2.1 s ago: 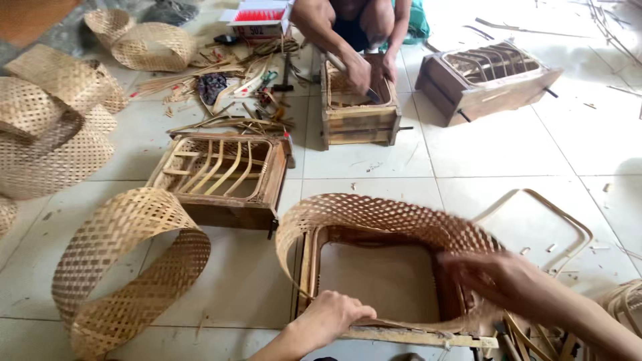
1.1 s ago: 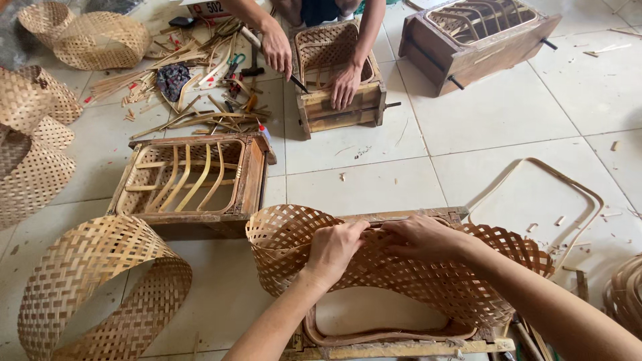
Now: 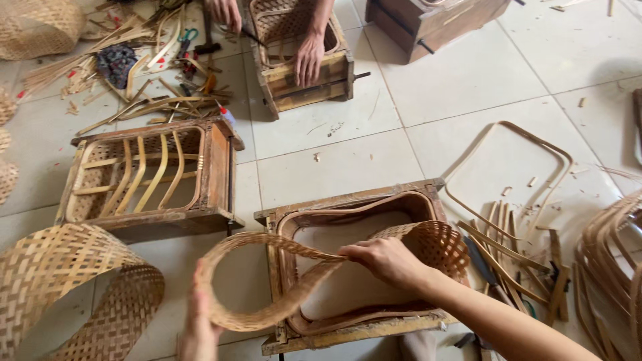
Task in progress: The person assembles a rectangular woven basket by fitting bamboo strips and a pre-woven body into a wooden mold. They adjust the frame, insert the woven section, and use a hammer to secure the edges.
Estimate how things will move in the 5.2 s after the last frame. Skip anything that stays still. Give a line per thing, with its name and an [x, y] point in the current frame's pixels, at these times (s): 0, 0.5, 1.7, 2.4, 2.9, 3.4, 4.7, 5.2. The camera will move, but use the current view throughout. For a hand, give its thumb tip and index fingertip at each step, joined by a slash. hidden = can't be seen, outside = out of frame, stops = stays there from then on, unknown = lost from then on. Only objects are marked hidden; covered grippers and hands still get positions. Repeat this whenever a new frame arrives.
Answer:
woven bamboo band: [333, 269] [377, 267] [374, 257] [372, 254] [368, 261] [362, 254] [373, 261] [369, 256]
left hand: [190, 287]/[195, 262] [288, 286]/[281, 258] [351, 274]/[316, 231] [346, 255]/[349, 250] [352, 262]/[352, 258] [351, 251]/[351, 251] [284, 224]/[285, 201] [311, 260]/[307, 226]
right hand: [352, 256]/[339, 250] [391, 253]/[379, 245] [358, 261]/[355, 253] [377, 250]/[366, 230] [443, 263]/[436, 238] [439, 259]/[433, 234] [345, 239]/[343, 217] [351, 247]/[344, 230]

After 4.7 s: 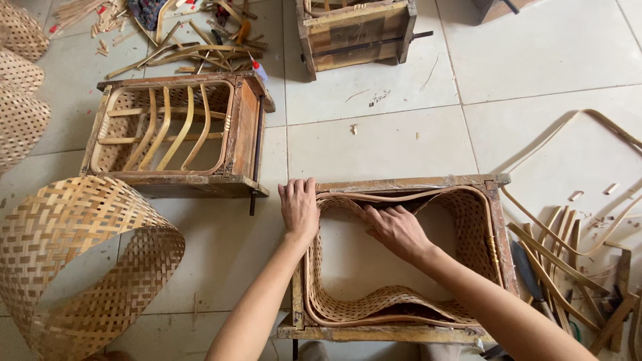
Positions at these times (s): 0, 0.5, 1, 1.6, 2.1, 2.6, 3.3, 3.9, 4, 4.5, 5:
woven bamboo band: [399, 258] [398, 256] [393, 247] [391, 243] [394, 245] [394, 246] [398, 246] [396, 246] [397, 247] stops
left hand: [307, 204]/[310, 180] [332, 249]/[332, 213] [375, 309]/[363, 296] [397, 298]/[408, 279] [397, 291]/[401, 291] [400, 214]/[396, 163] [403, 209]/[392, 166] [400, 207]/[387, 173] [399, 204]/[388, 172] [401, 206]/[386, 175] [395, 195]/[388, 175]
right hand: [372, 230]/[372, 206] [380, 245]/[375, 224] [408, 293]/[397, 273] [489, 350]/[458, 284] [487, 329]/[490, 313] [459, 199]/[472, 156] [332, 335]/[322, 288] [363, 239]/[358, 234] [383, 215]/[378, 207] [398, 192]/[402, 187] [396, 191]/[398, 185]

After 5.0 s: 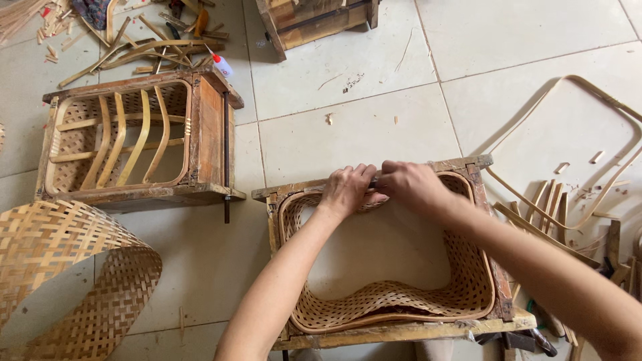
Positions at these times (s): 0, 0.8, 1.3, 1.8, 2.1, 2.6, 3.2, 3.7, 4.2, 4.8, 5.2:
woven bamboo band: [385, 253] [377, 252] [382, 250] [363, 242] [377, 257] stops
rectangular bamboo hoop: [564, 152] [564, 152] [564, 152] [564, 152] [562, 143] [478, 196] [384, 268] [382, 263] [375, 252] [382, 249] [378, 261]
left hand: [376, 192]/[367, 172] [381, 200]/[368, 166] [385, 342]/[394, 305] [373, 322]/[375, 295] [386, 327]/[382, 277] [417, 281]/[429, 250] [403, 310]/[414, 301] [398, 313]/[405, 307] [382, 288]/[391, 284] [339, 215]/[334, 200] [334, 215]/[342, 209]
right hand: [376, 191]/[377, 183] [359, 216]/[350, 211] [379, 305]/[369, 295] [456, 172]/[447, 160] [509, 189]/[512, 191] outside/[617, 218] [419, 196]/[413, 189] [404, 188]/[405, 179] [429, 202]/[436, 199] [449, 195]/[448, 187] [458, 214]/[457, 208]

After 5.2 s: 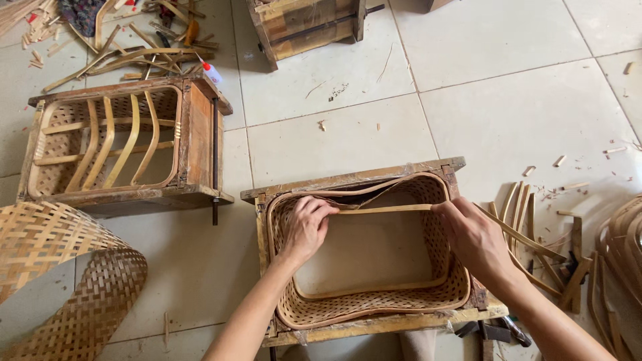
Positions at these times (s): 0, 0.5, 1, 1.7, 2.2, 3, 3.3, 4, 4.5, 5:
left hand: [326, 217]/[334, 212] [323, 218]/[336, 211] [328, 216]/[335, 204] [339, 214]/[337, 214] [337, 203]/[328, 211] [319, 239]/[302, 209] [318, 243]/[304, 210] [309, 313]/[308, 297] [313, 296]/[306, 294] [340, 301]/[358, 299]
right hand: [440, 213]/[439, 207] [442, 209]/[437, 203] [446, 226]/[425, 195] [430, 247]/[419, 219] [406, 244]/[397, 227] [373, 215]/[364, 205] [374, 219]/[366, 209] [367, 295]/[358, 289] [359, 273]/[355, 264] [382, 295]/[365, 299]

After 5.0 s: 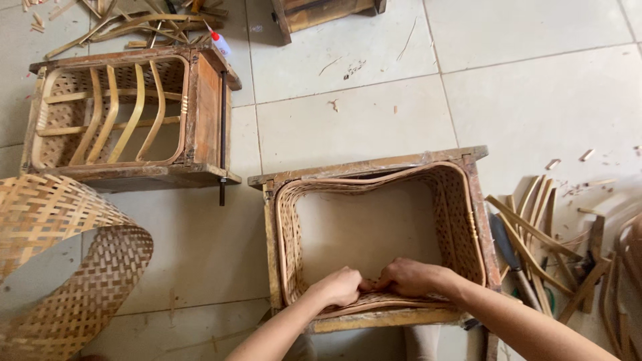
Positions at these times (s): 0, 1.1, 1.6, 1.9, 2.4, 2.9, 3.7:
woven bamboo band: [378, 241] [378, 241] [371, 229] [375, 215] [376, 220] [373, 229] [377, 235]
left hand: [345, 290]/[363, 287] [364, 280]/[376, 281] [383, 168]/[360, 149] [378, 174]/[361, 147] [377, 180]/[361, 154] [357, 164]/[362, 150] [370, 299]/[369, 288]
right hand: [389, 286]/[371, 289] [381, 234]/[385, 235] [361, 187]/[356, 181] [379, 180]/[367, 172] [378, 167]/[370, 159] [394, 165]/[382, 146] [393, 307]/[384, 290]

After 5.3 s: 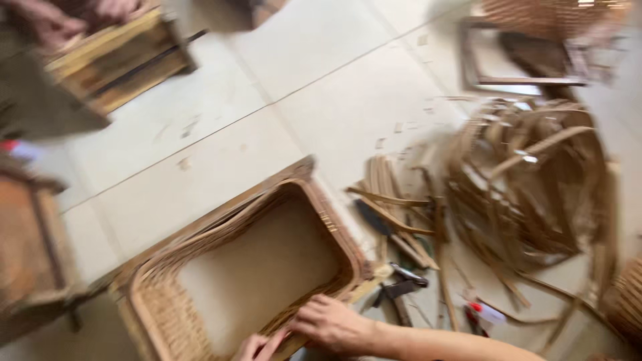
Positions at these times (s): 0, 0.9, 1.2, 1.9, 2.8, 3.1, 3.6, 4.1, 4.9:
long bent bamboo rim strip: [605, 236] [595, 264] outside [300, 318] [249, 321] [297, 273] [313, 253] [266, 307] [226, 301]
right hand: [311, 338]/[289, 325] [599, 234]/[600, 229] [545, 221]/[543, 215] [346, 352]/[321, 340] [304, 355]/[276, 359] [329, 320]/[292, 308] [330, 319]/[294, 299] outside [279, 350]/[263, 352]

